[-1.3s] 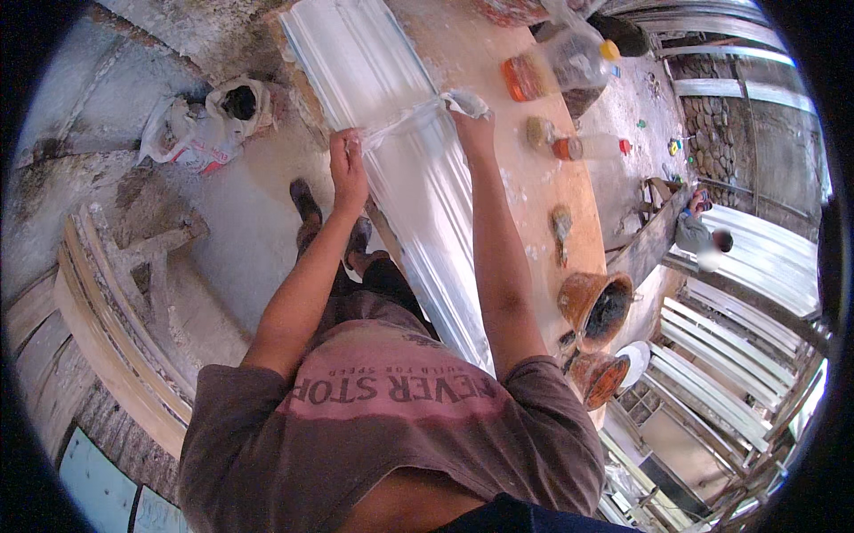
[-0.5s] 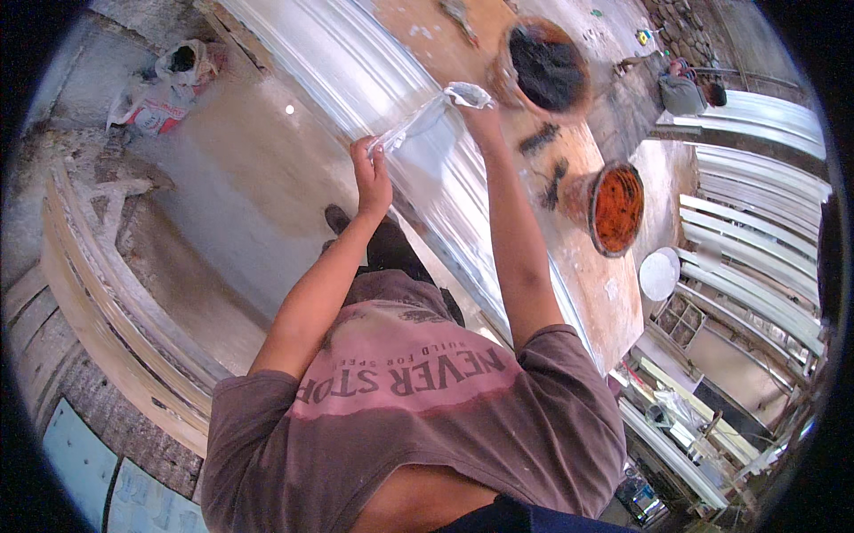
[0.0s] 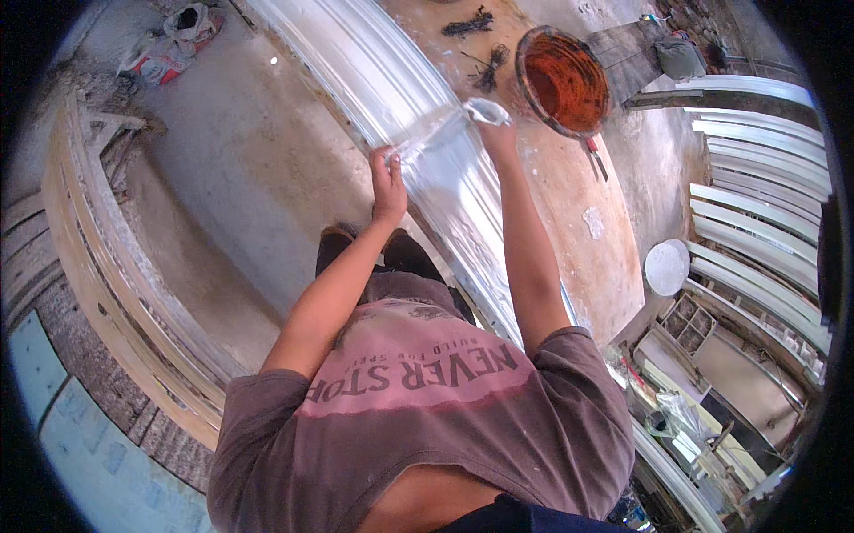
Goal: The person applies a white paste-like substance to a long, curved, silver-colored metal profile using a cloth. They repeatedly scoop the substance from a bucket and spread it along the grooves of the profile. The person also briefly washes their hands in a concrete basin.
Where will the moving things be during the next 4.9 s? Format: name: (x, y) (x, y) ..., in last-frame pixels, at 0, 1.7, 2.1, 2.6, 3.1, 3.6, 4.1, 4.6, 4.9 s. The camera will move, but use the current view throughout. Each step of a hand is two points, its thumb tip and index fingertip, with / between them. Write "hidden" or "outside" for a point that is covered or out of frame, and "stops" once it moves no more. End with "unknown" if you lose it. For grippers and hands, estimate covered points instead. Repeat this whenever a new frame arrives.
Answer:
long flat plaster-coated scraper: (430, 132) (580, 391) (583, 397) (607, 406) (426, 344) (306, 318) (216, 182) (165, 95) (133, 63)
left hand: (395, 156)/(393, 149) (563, 398)/(564, 393) (570, 402)/(571, 399) (587, 401)/(588, 398) (408, 381)/(409, 357) (307, 359)/(305, 331) (211, 231)/(220, 207) (150, 130)/(164, 114) (114, 88)/(128, 79)
right hand: (470, 114)/(472, 104) (576, 371)/(576, 360) (562, 373)/(558, 364) (571, 391)/(570, 387) (544, 317)/(539, 316) (509, 254)/(505, 257) (438, 166)/(434, 170) (351, 49)/(350, 54) outside

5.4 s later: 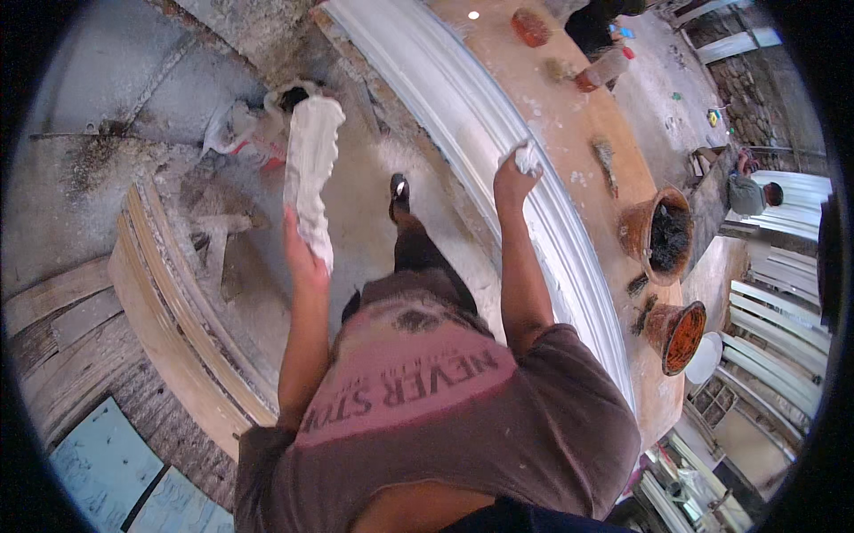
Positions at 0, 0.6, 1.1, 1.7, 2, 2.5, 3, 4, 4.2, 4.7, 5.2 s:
long flat plaster-coated scraper: (311, 173) (284, 53) (288, 22) outside outside outside outside outside outside (377, 7) outside
left hand: (289, 210)/(300, 193) (258, 78)/(272, 71) (258, 40)/(269, 41) (284, 3)/(294, 6) outside outside outside outside (329, 1)/(329, 2) (345, 15)/(345, 17) (335, 11)/(339, 13)
right hand: (524, 161)/(527, 159) outside outside/(417, 3) outside outside outside outside outside outside outside outside

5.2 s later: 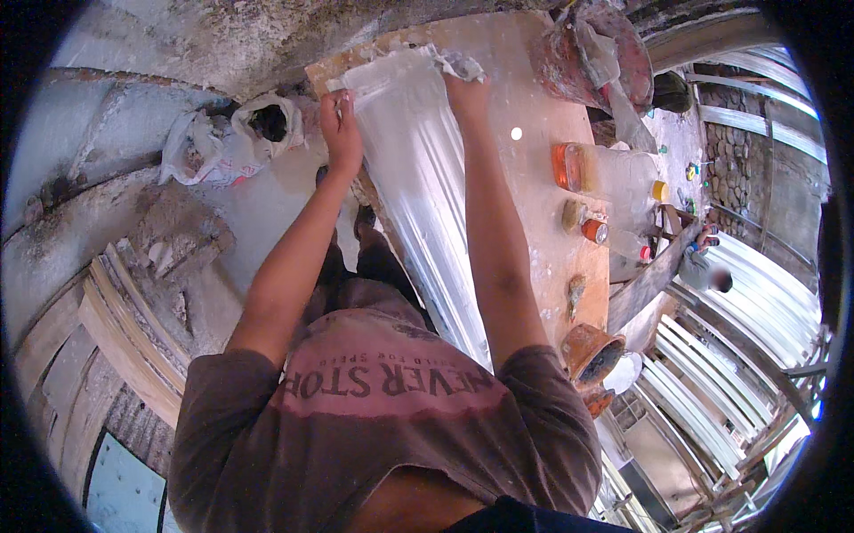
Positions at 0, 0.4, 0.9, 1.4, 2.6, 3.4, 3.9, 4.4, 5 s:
long flat plaster-coated scraper: (394, 73) (431, 165) (484, 287) (506, 365) (533, 445) (535, 466) (537, 474) (544, 485) (548, 483)
left hand: (347, 97)/(350, 96) (386, 183)/(391, 176) (452, 306)/(455, 297) (484, 381)/(485, 375) (518, 455)/(519, 452) (524, 474)/(525, 472) (527, 478)/(528, 476) (535, 483)/(537, 481) (539, 481)/(540, 480)
right hand: (442, 67)/(449, 63) (475, 153)/(480, 143) (521, 275)/(525, 265) (534, 353)/(538, 344) (546, 438)/(550, 433) (545, 461)/(549, 457) (529, 462)/(529, 457) (530, 472)/(527, 467) (563, 477)/(562, 470)

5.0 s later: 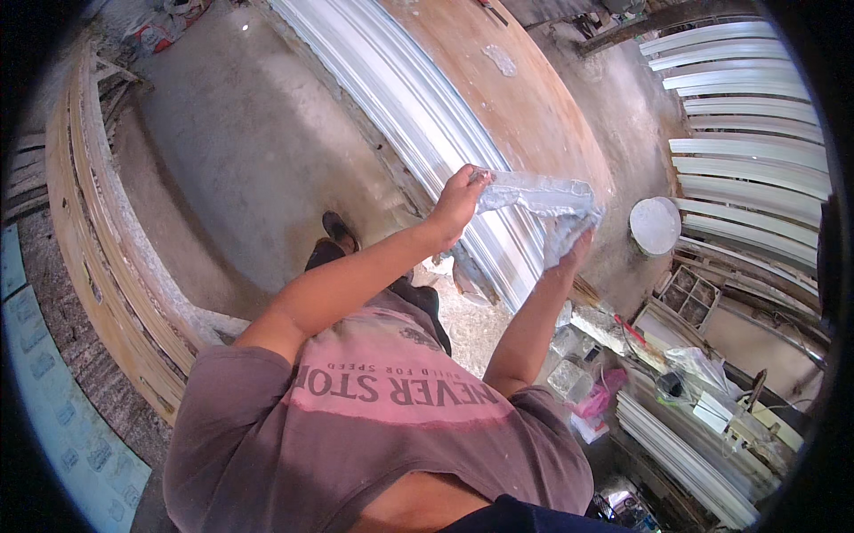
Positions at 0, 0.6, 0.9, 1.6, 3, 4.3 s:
long flat plaster-coated scraper: (534, 193) (473, 51) (300, 18) (178, 24) outside outside
left hand: (487, 175)/(492, 179) (400, 58)/(410, 59) (264, 44)/(282, 39) (157, 47)/(171, 41) outside outside
right hand: (596, 219)/(581, 201) (450, 133)/(443, 132) (442, 149)/(448, 137) (353, 28)/(353, 24) outside outside

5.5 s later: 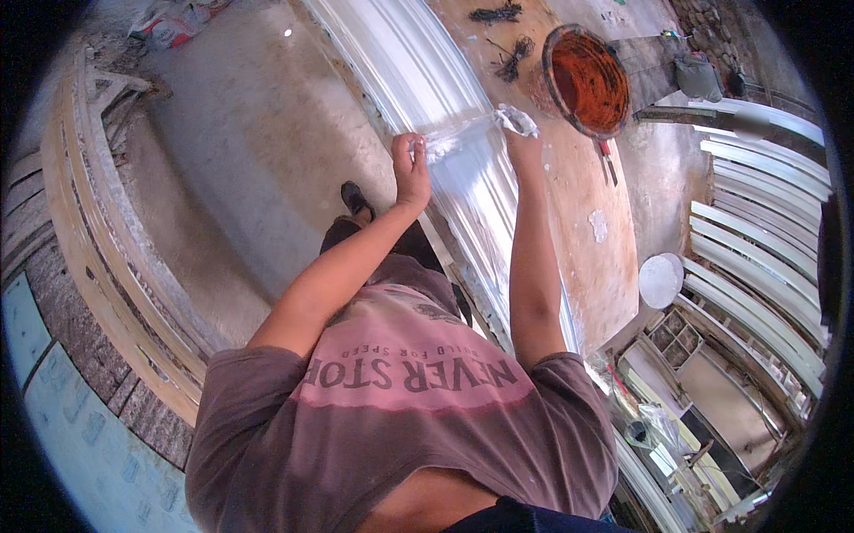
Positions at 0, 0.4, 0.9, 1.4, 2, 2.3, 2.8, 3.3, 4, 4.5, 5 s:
long flat plaster-coated scraper: (460, 133) (503, 229) (544, 311) (560, 365) (564, 390) (573, 401) (598, 394) (509, 278) (214, 99) (288, 1) outside
left hand: (419, 141)/(419, 143) (472, 244)/(472, 243) (522, 329)/(520, 325) (544, 383)/(543, 379) (547, 397)/(545, 394) (557, 401)/(555, 398) (572, 387)/(572, 386) (450, 308)/(471, 287) (195, 141)/(211, 119) (242, 36)/(251, 37) outside
right hand: (500, 119)/(502, 110) (539, 219)/(542, 207) (570, 301)/(574, 290) (580, 356)/(584, 346) (558, 380)/(551, 374) (553, 381)/(547, 378) (575, 384)/(572, 381) (568, 292)/(555, 286) (383, 3)/(379, 9) outside/(351, 0) outside

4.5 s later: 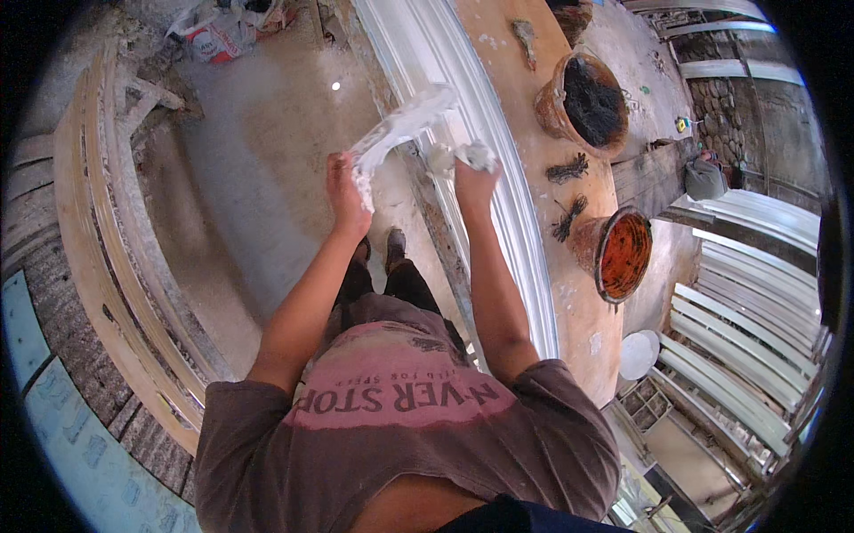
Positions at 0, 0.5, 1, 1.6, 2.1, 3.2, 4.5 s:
long flat plaster-coated scraper: (400, 129) (467, 133) (475, 150) (475, 158) (516, 276) (542, 434) (513, 469)
left hand: (345, 155)/(353, 158) (425, 129)/(427, 132) (434, 154)/(435, 156) (434, 165)/(435, 167) (486, 285)/(485, 281) (527, 446)/(527, 443) (497, 475)/(497, 474)
right hand: (459, 146)/(461, 148) (515, 124)/(516, 115) (513, 140)/(516, 130) (513, 157)/(517, 148) (548, 269)/(551, 259) (560, 426)/(564, 420) (491, 452)/(487, 448)

